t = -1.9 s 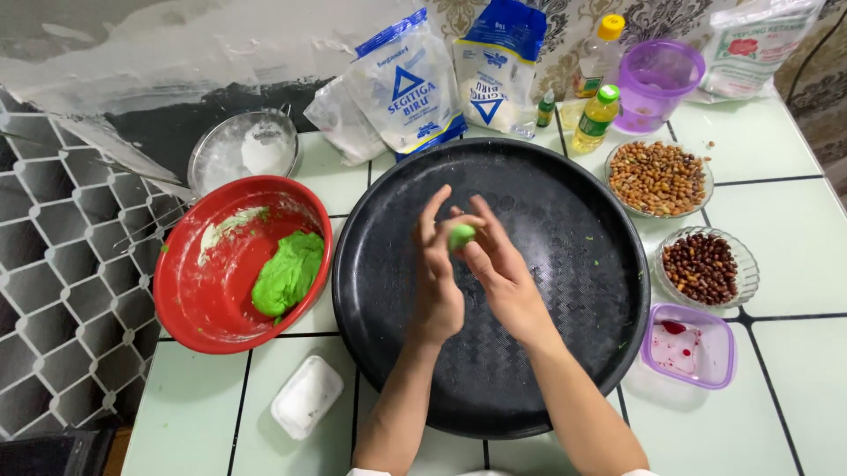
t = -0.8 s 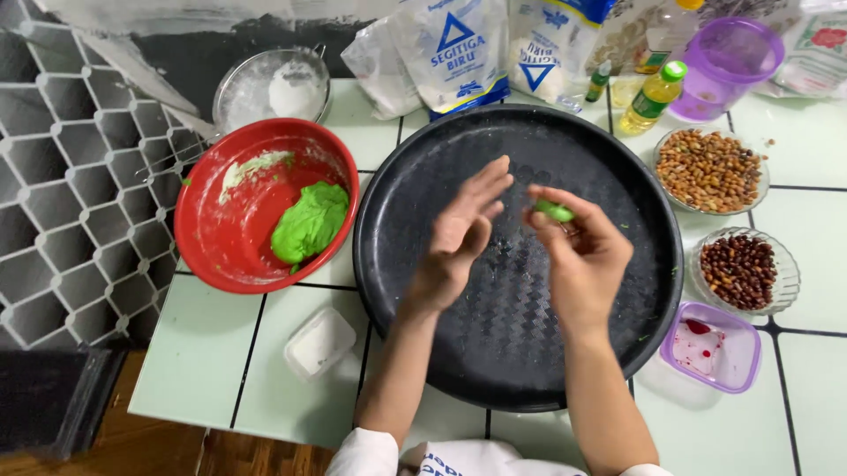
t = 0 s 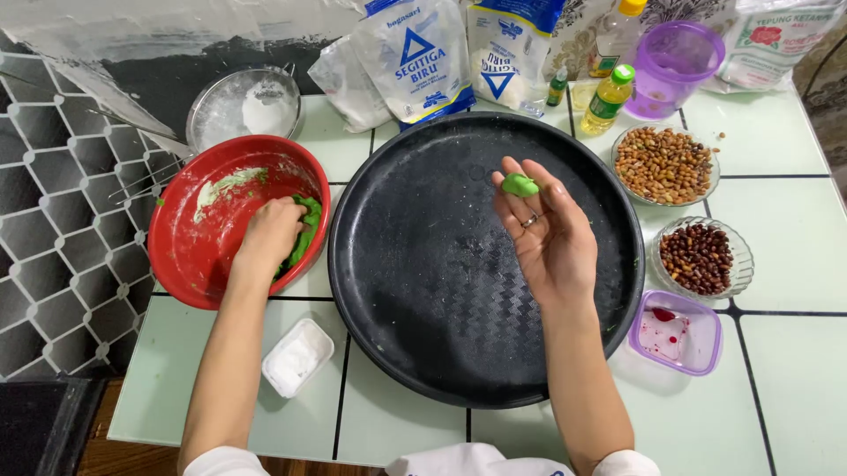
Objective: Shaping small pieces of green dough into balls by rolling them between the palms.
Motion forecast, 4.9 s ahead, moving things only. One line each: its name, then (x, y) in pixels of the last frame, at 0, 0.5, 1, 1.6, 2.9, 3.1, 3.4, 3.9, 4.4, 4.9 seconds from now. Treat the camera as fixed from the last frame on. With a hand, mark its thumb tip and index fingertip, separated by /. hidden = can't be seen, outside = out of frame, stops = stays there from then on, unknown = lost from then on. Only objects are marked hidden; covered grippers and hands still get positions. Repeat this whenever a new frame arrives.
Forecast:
small green dough ball: (520, 185) (519, 194) (518, 192) (474, 197) (433, 213) (450, 218) (456, 218) (452, 218) (448, 219) (472, 217)
left hand: (300, 227)/(304, 214) (290, 213)/(299, 205) (284, 170)/(283, 151) (483, 217)/(472, 173) (421, 194)/(413, 173) (436, 223)/(441, 171) (446, 205)/(469, 176) (430, 224)/(462, 164) (437, 190)/(438, 140) (420, 201)/(455, 177)
right hand: (557, 189)/(526, 164) (556, 195)/(533, 171) (550, 195)/(527, 169) (498, 220)/(499, 170) (472, 220)/(468, 174) (449, 226)/(441, 187) (470, 230)/(464, 180) (459, 269)/(469, 192) (441, 273)/(456, 202) (471, 223)/(470, 181)

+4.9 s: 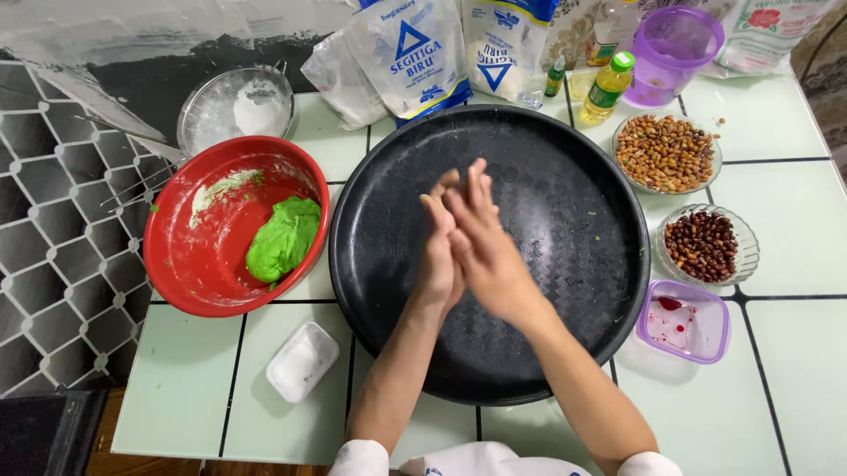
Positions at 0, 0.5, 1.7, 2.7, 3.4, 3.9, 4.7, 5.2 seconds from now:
small green dough ball: (478, 214) (498, 211) (438, 198) (451, 186) (469, 210) (480, 221) (496, 212) (499, 203)
left hand: (424, 200)/(457, 174) (454, 228)/(443, 208) (440, 194)/(451, 181) (459, 195)/(456, 166) (449, 205)/(484, 171) (454, 202)/(471, 195) (466, 228)/(458, 158) (466, 197)/(502, 181)
right hand: (477, 220)/(474, 177) (510, 201)/(490, 173) (513, 209)/(516, 165) (476, 247)/(476, 178) (481, 226)/(496, 184) (497, 232)/(513, 164) (490, 223)/(504, 162) (522, 202)/(532, 160)

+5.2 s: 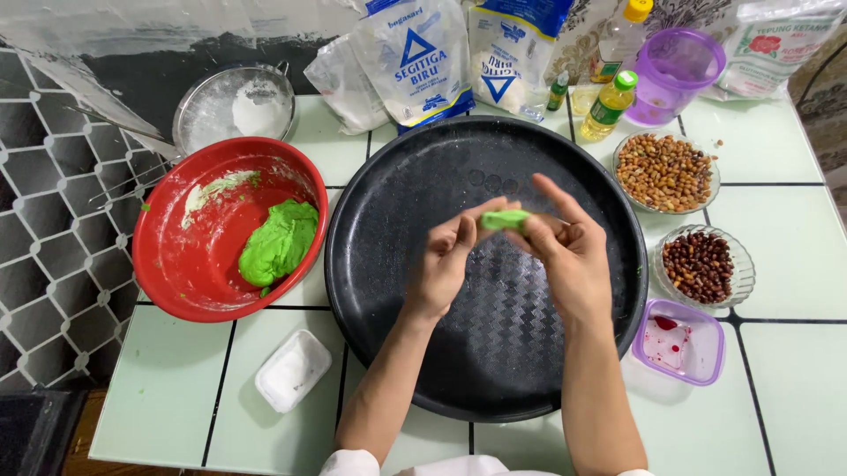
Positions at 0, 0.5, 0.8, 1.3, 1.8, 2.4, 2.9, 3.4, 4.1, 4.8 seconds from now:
small green dough ball: (504, 219) (443, 212) (490, 233) (497, 233) (492, 196) (487, 225) (499, 242) (453, 199) (491, 234) (468, 213)
left hand: (473, 213)/(509, 196) (422, 206)/(458, 170) (463, 226)/(434, 165) (500, 240)/(515, 199) (483, 226)/(482, 175) (501, 234)/(464, 167) (504, 242)/(512, 226) (456, 205)/(463, 178) (486, 227)/(497, 214) (464, 206)/(474, 192)
right hand: (528, 219)/(539, 176) (497, 234)/(495, 183) (490, 240)/(509, 180) (491, 246)/(499, 191) (500, 236)/(500, 182) (487, 239)/(509, 177) (496, 237)/(504, 190) (507, 245)/(479, 190) (493, 247)/(511, 188) (496, 226)/(495, 186)

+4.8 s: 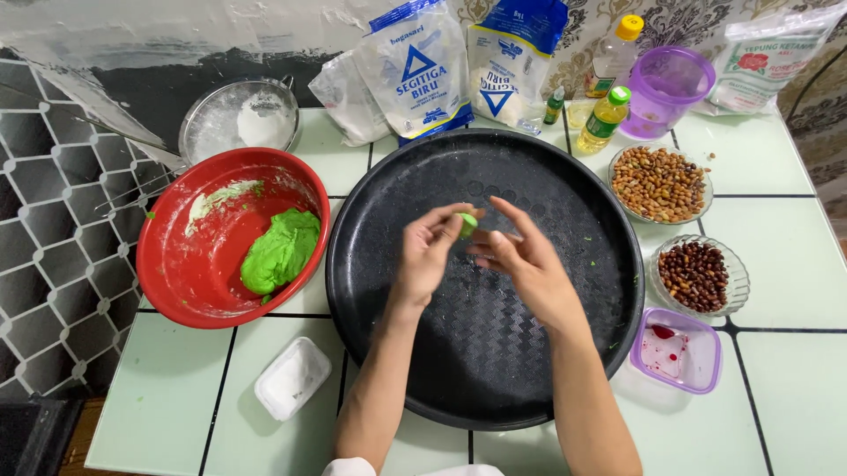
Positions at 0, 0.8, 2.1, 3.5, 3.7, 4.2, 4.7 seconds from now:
small green dough ball: (466, 223) (497, 221) (488, 249) (500, 222) (497, 226) (489, 234) (502, 223)
left hand: (462, 216)/(472, 202) (486, 228)/(494, 213) (504, 255)/(511, 232) (493, 238)/(502, 207) (456, 218)/(471, 201) (497, 236)/(479, 190) (496, 234)/(506, 210)
right hand: (493, 236)/(493, 197) (511, 222)/(516, 187) (492, 248)/(497, 201) (511, 230)/(515, 192) (491, 242)/(472, 194) (487, 245)/(499, 193) (512, 224)/(514, 188)

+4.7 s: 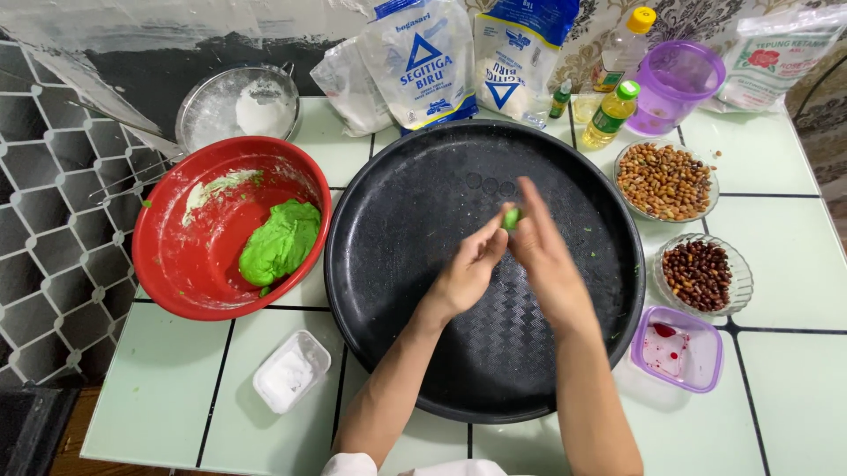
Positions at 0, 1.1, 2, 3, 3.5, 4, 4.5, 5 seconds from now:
small green dough ball: (510, 218) (508, 230) (495, 243) (510, 231) (486, 226) (503, 228) (506, 252) (476, 212)
left hand: (503, 230)/(512, 205) (496, 222)/(515, 208) (508, 244)/(520, 218) (495, 228)/(509, 209) (480, 214)/(500, 211) (505, 234)/(515, 209) (510, 247)/(515, 228) (473, 217)/(479, 196)
right hand: (521, 220)/(523, 183) (526, 226)/(522, 191) (490, 258)/(510, 195) (500, 237)/(504, 193) (505, 235)/(498, 185) (500, 239)/(520, 191) (506, 250)/(510, 200) (545, 230)/(521, 190)

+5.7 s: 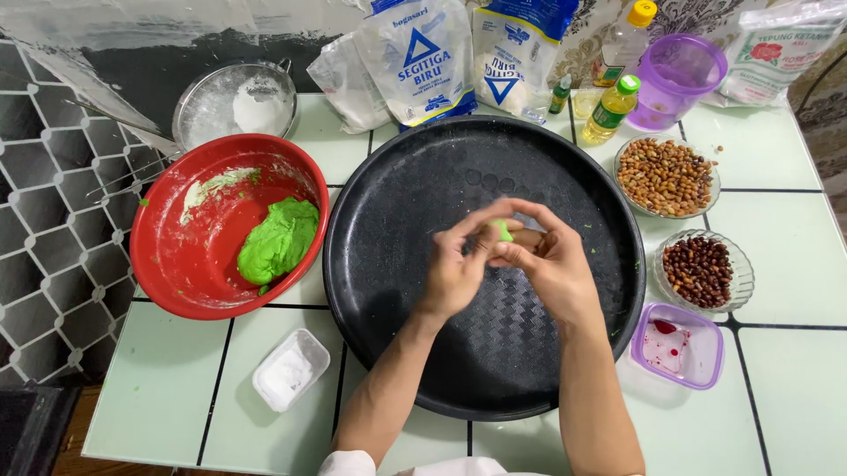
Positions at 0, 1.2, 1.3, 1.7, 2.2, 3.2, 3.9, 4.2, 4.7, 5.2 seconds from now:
small green dough ball: (502, 231) (496, 241) (496, 232) (462, 211) (500, 225) (507, 233) (479, 221) (493, 230) (504, 237) (482, 218)
left hand: (502, 230)/(515, 203) (489, 216)/(508, 214) (478, 212)/(503, 204) (467, 212)/(482, 192) (489, 224)/(466, 173) (510, 239)/(484, 176) (478, 212)/(486, 188) (477, 217)/(495, 185) (489, 222)/(506, 208) (469, 212)/(490, 201)
right hand: (496, 246)/(506, 198) (494, 245)/(506, 193) (514, 221)/(514, 186) (532, 226)/(503, 196) (491, 240)/(506, 185) (492, 244)/(504, 187) (516, 240)/(491, 196) (484, 249)/(497, 190) (517, 233)/(519, 189) (501, 237)/(509, 185)

